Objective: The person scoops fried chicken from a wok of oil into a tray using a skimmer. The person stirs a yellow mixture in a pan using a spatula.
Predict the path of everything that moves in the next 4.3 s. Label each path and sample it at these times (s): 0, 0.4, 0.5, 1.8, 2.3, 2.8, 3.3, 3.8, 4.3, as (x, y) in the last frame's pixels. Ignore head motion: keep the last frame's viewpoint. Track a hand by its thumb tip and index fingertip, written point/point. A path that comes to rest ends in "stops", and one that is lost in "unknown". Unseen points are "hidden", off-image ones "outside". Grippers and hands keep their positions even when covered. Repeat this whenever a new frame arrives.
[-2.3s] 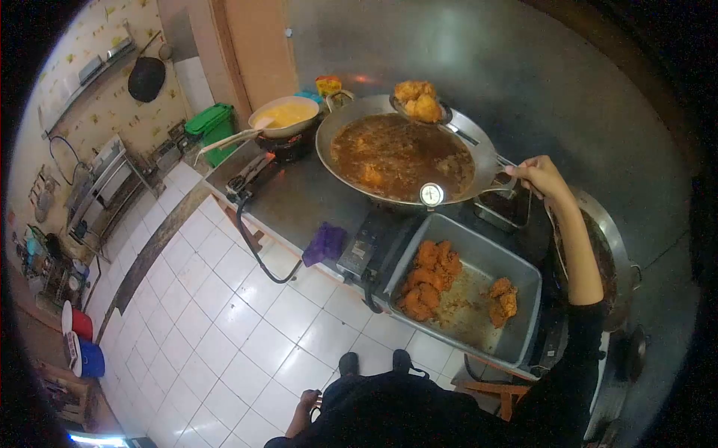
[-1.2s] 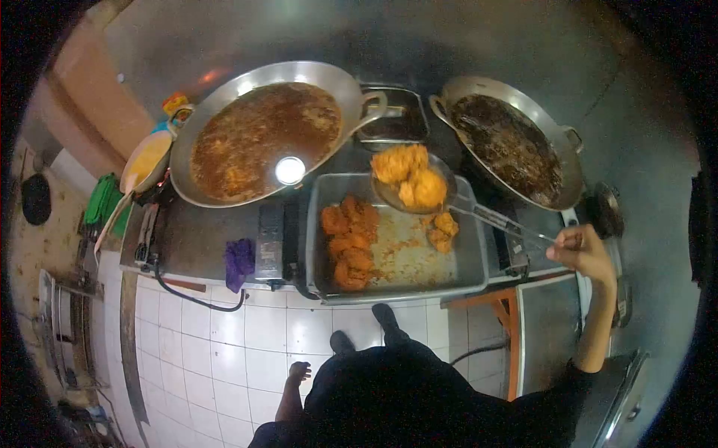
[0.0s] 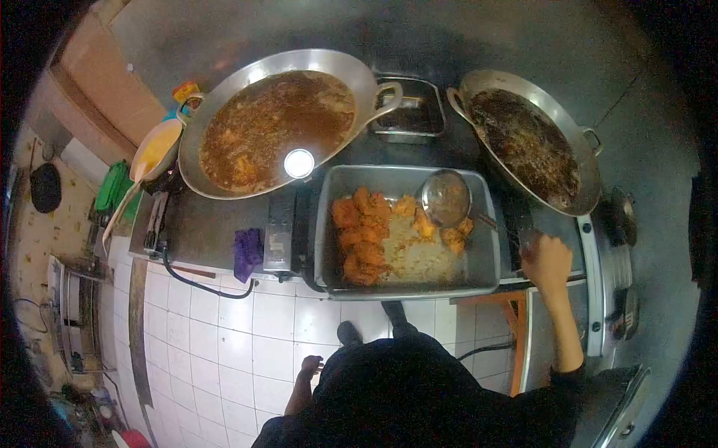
long-handled metal mesh skimmer: (472, 215) (454, 181) (445, 157) (258, 135) (249, 142) (268, 129) (274, 87) (281, 95) (286, 101)
scoop of craggy fried chicken pieces: hidden hidden hidden (231, 144) (218, 145) (239, 130) (239, 85) (243, 99) (250, 102)
left hand: (321, 359)/(324, 359) (316, 351)/(319, 352) (316, 351)/(318, 352) (333, 387)/(334, 385) (338, 392)/(341, 391) (332, 385)/(334, 383) stops
right hand: (528, 251)/(539, 250) (538, 256)/(549, 260) (546, 237)/(556, 241) (294, 126)/(307, 110) (295, 127)/(311, 122) (329, 114)/(344, 108) (351, 78)/(371, 79) (356, 83)/(377, 80) (363, 87)/(383, 83)

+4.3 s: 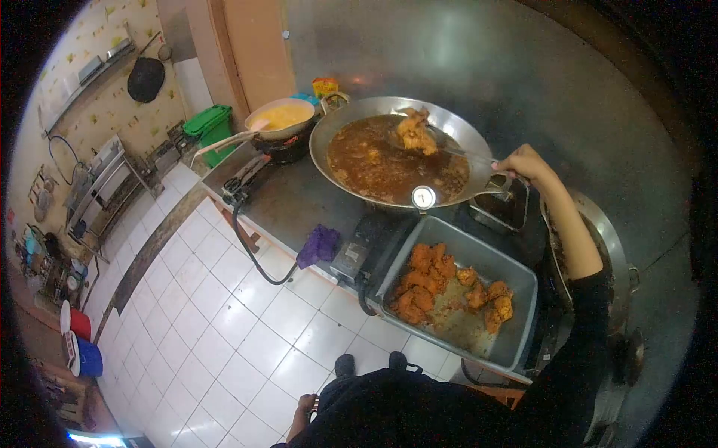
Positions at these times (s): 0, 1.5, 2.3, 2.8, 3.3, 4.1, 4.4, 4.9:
long-handled metal mesh skimmer: (442, 148) (450, 146) (527, 194) (522, 304) (509, 320) (529, 323) (521, 278) (485, 148)
scoop of craggy fried chicken pieces: (416, 132) (424, 131) (491, 164) (490, 286) (480, 317) (468, 336) stops
left hand: (317, 398)/(319, 400) (315, 396)/(317, 398) (314, 377)/(315, 378) (323, 356)/(325, 358) (319, 361)/(319, 363) (327, 362)/(327, 365) (327, 359)/(327, 362) (312, 378)/(314, 380)
right hand: (498, 167)/(511, 171) (505, 168)/(517, 175) (591, 244)/(599, 252) (567, 347)/(573, 349) (553, 354)/(559, 353) (567, 364)/(573, 366) (567, 336)/(573, 342) (526, 160)/(529, 148)

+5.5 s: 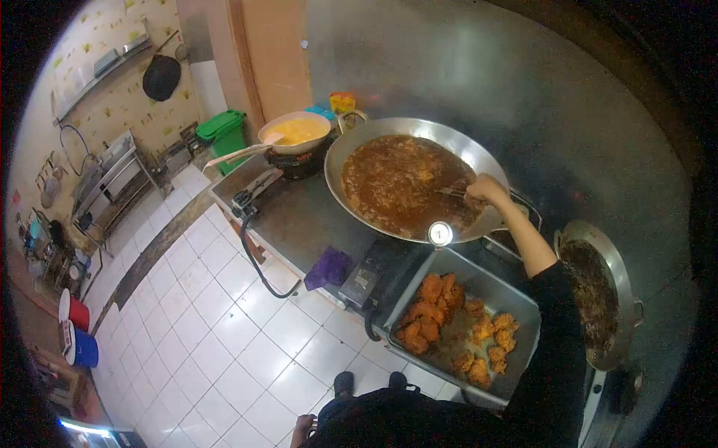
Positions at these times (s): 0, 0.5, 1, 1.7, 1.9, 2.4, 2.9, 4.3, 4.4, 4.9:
long-handled metal mesh skimmer: (444, 192) (423, 175) (426, 169) (415, 170) (417, 173) (412, 164) (426, 173) (483, 190) (489, 183) (487, 210)
scoop of golden fried chicken pieces: hidden (416, 158) (414, 150) (400, 147) (402, 152) (398, 144) (410, 155) (454, 160) (459, 149) (455, 174)
left hand: (315, 416)/(317, 418) (317, 420)/(317, 420) (317, 416)/(317, 417) (317, 418)/(317, 416) (315, 419)/(315, 416) (315, 409)/(315, 410) (313, 419)/(312, 415) (309, 410)/(310, 411) (309, 409)/(310, 410) (312, 406)/(311, 404)
right hand: (470, 194)/(478, 196) (455, 189)/(465, 191) (458, 184)/(469, 182) (451, 190)/(460, 192) (452, 187)/(461, 189) (448, 183)/(456, 185) (460, 186)/(471, 189) (537, 230)/(547, 239) (541, 227)/(550, 235) (539, 251)/(548, 257)

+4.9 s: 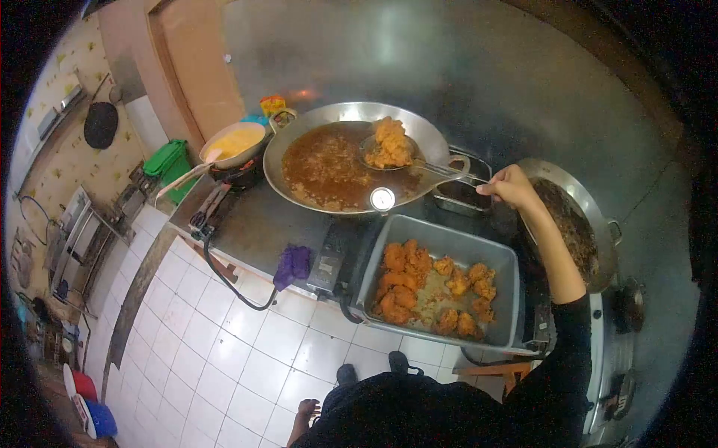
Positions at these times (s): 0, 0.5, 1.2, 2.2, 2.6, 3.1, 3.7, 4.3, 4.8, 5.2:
long-handled metal mesh skimmer: (420, 164) (473, 164) (503, 296) (498, 240) (427, 145) (388, 165) (353, 168) (344, 147) (336, 149) (346, 134)
scoop of golden fried chicken pieces: (389, 143) (438, 134) (475, 282) (449, 281) stops
heap of crispy fried chicken pieces: hidden hidden hidden hidden hidden hidden (318, 151) (320, 134) (308, 135) (318, 117)
left hand: (319, 404)/(318, 402) (317, 397)/(319, 399) (323, 369)/(324, 372) (323, 375)/(326, 378) (318, 397)/(321, 398) (327, 418)/(331, 422) (329, 412)/(331, 414) (334, 422)/(338, 424) (326, 416)/(328, 416) (325, 415)/(328, 415)
right hand: (483, 189)/(494, 193) (551, 221)/(564, 226) (551, 324)/(562, 319) (554, 298)/(561, 302) (468, 154)/(475, 146) (423, 158)/(430, 151) (385, 169)/(396, 168) (383, 154)/(388, 153) (377, 158)/(387, 160) (405, 156)/(418, 161)

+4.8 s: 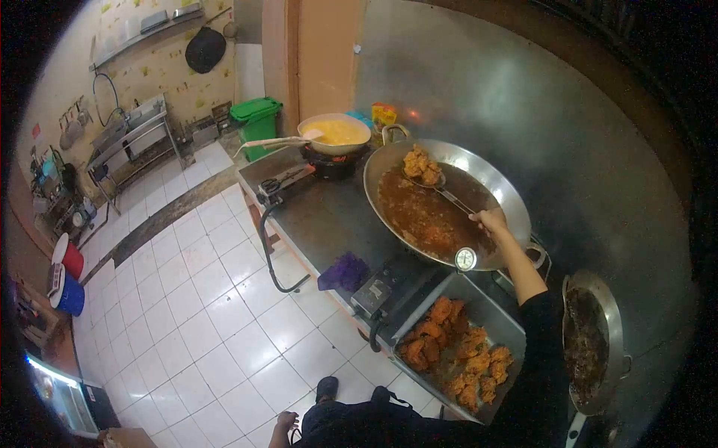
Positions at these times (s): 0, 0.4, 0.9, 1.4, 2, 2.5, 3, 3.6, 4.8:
long-handled metal mesh skimmer: (441, 190) (461, 185) (477, 204) (481, 206) (497, 224) (493, 251) (522, 220) (539, 252) (531, 388)
heap of crispy fried chicken pieces: (422, 166) (439, 154) (447, 166) (457, 170) (472, 179) (465, 210) (496, 166) (506, 191) (488, 351)
left hand: (296, 416)/(297, 417) (295, 415)/(297, 416) (297, 405)/(298, 406) (295, 409)/(297, 411) (300, 404)/(301, 404) (300, 406)/(301, 406) (300, 404)/(302, 405) (295, 400)/(298, 403) (311, 381)/(312, 383)
right hand: (473, 217)/(481, 223) (501, 229)/(510, 239) (513, 247)/(521, 255) (519, 261)/(523, 269) (541, 283)/(544, 291) (532, 301)/(538, 309) (558, 291)/(559, 302) (568, 323)/(569, 330) (544, 437)/(550, 438)

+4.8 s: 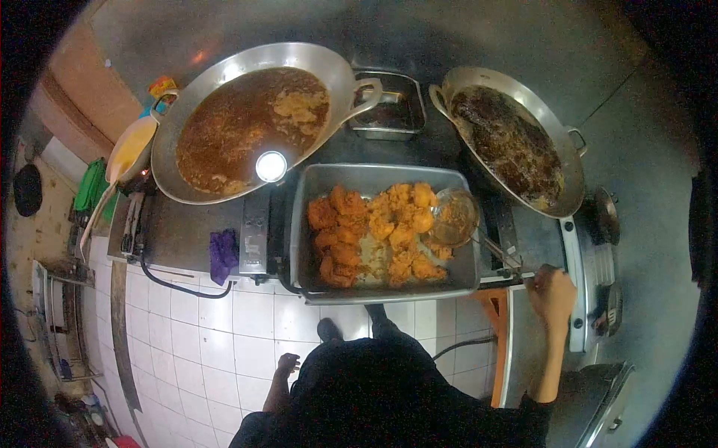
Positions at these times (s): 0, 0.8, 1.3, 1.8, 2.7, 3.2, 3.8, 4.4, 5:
long-handled metal mesh skimmer: (476, 235) (376, 98) (278, 131) (234, 135) (202, 143) (203, 108) (257, 129) (253, 110) (251, 55)
small clump of golden fried chicken: hidden hidden hidden (201, 145) (172, 152) (163, 114) (211, 137) (207, 116) (191, 49)
left hand: (294, 354)/(298, 354) (295, 361)/(297, 361) (316, 388)/(317, 386) (316, 381)/(320, 381) (321, 383)/(322, 385) (313, 382)/(319, 380) (307, 383)/(310, 381) stops
right hand: (533, 284)/(542, 281) (508, 168)/(524, 170) (324, 88)/(333, 78) (270, 120)/(284, 111) (257, 122)/(274, 116) (288, 85)/(310, 85) (339, 113)/(354, 115) (359, 109)/(376, 116) (372, 88)/(389, 97)

